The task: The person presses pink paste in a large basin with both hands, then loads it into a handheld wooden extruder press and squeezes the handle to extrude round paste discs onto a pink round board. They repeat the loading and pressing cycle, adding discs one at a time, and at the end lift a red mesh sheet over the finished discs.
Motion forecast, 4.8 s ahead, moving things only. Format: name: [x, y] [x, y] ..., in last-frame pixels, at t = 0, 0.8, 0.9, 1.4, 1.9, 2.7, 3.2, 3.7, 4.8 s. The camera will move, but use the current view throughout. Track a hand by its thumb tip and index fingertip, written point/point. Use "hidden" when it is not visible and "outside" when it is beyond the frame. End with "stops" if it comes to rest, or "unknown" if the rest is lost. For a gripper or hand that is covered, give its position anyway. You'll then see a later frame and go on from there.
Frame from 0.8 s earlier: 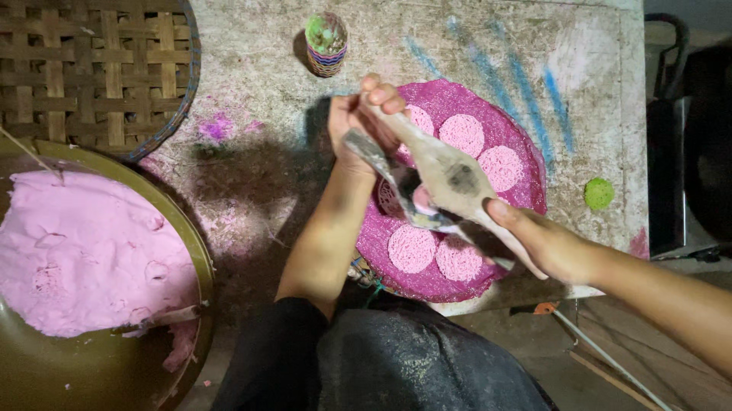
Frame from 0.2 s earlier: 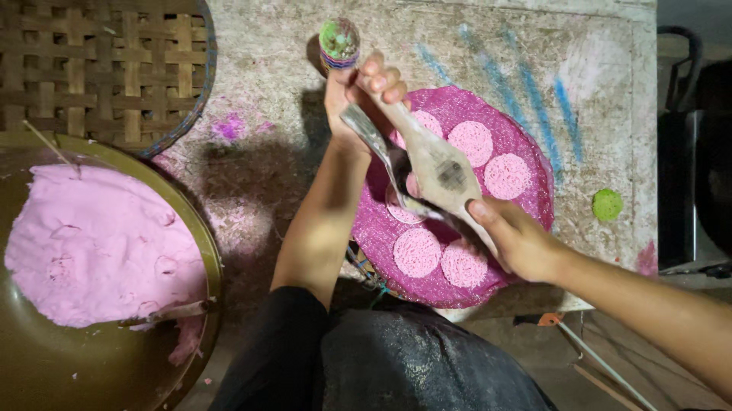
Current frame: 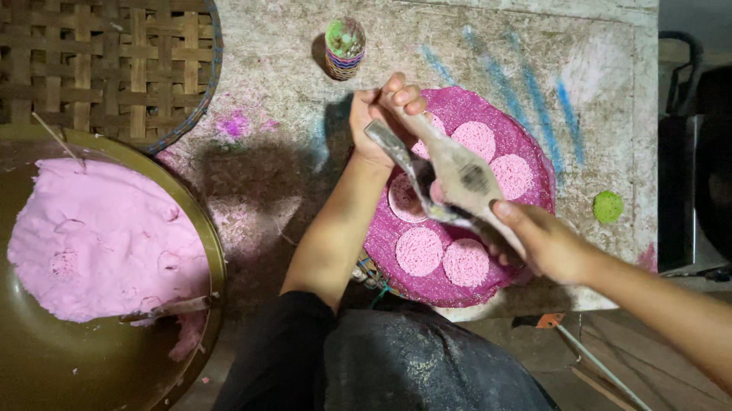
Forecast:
wooden extruder press with brass nozzle: [457, 183] [486, 189] [528, 195] [604, 233] [618, 239] [444, 180] [394, 147] [388, 132] [433, 133]
thin white ring mold: [409, 198] [409, 198] [409, 198] [417, 194] [417, 190] [376, 164] stops
left hand: [371, 81]/[391, 81] [384, 137]/[394, 126] [386, 188]/[387, 167] [392, 198]/[394, 163] [422, 205]/[392, 141] [316, 70]/[394, 53] [255, 59]/[294, 75] [240, 22]/[289, 53] [359, 95]/[377, 59]
right hand: [496, 201]/[483, 238] [514, 241]/[477, 214] [552, 262]/[505, 216] [612, 302]/[565, 243] [620, 305]/[579, 246] [493, 184]/[466, 216] [431, 154]/[443, 185] [422, 145]/[424, 146] [464, 168]/[442, 156]

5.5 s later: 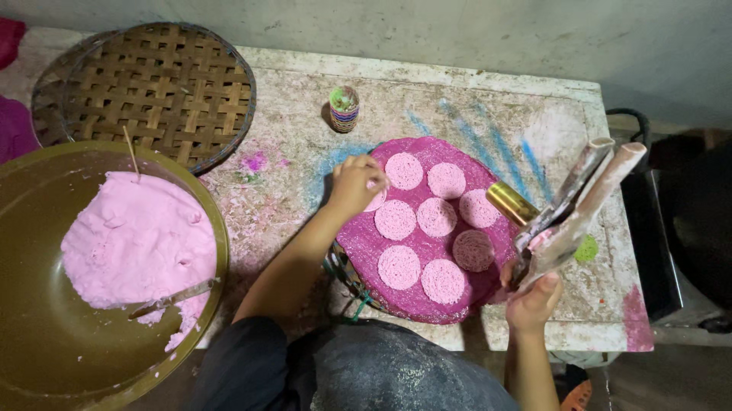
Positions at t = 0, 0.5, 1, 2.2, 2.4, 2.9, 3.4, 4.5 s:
wooden extruder press with brass nozzle: [555, 232] [556, 239] [553, 239] [271, 165] [255, 179] [273, 201] [281, 199] [281, 199]
thin white ring mold: [368, 191] [368, 191] [367, 191] [275, 291] [272, 305] hidden hidden [273, 305]
red mesh sheet: hidden hidden hidden hidden hidden [505, 286] [506, 286] [611, 145]
left hand: [390, 185]/[388, 183] [375, 186]/[382, 182] [370, 207]/[375, 167] [295, 309]/[267, 257] [293, 320]/[262, 269] [296, 285]/[289, 258] [345, 243]/[336, 214] [336, 215]/[333, 198]
right hand: [557, 281]/[524, 250] [558, 289]/[525, 255] [556, 289]/[525, 254] [281, 206]/[302, 190] [254, 216]/[282, 191] [282, 240]/[290, 208] [517, 235]/[522, 235] [648, 122]/[651, 119]

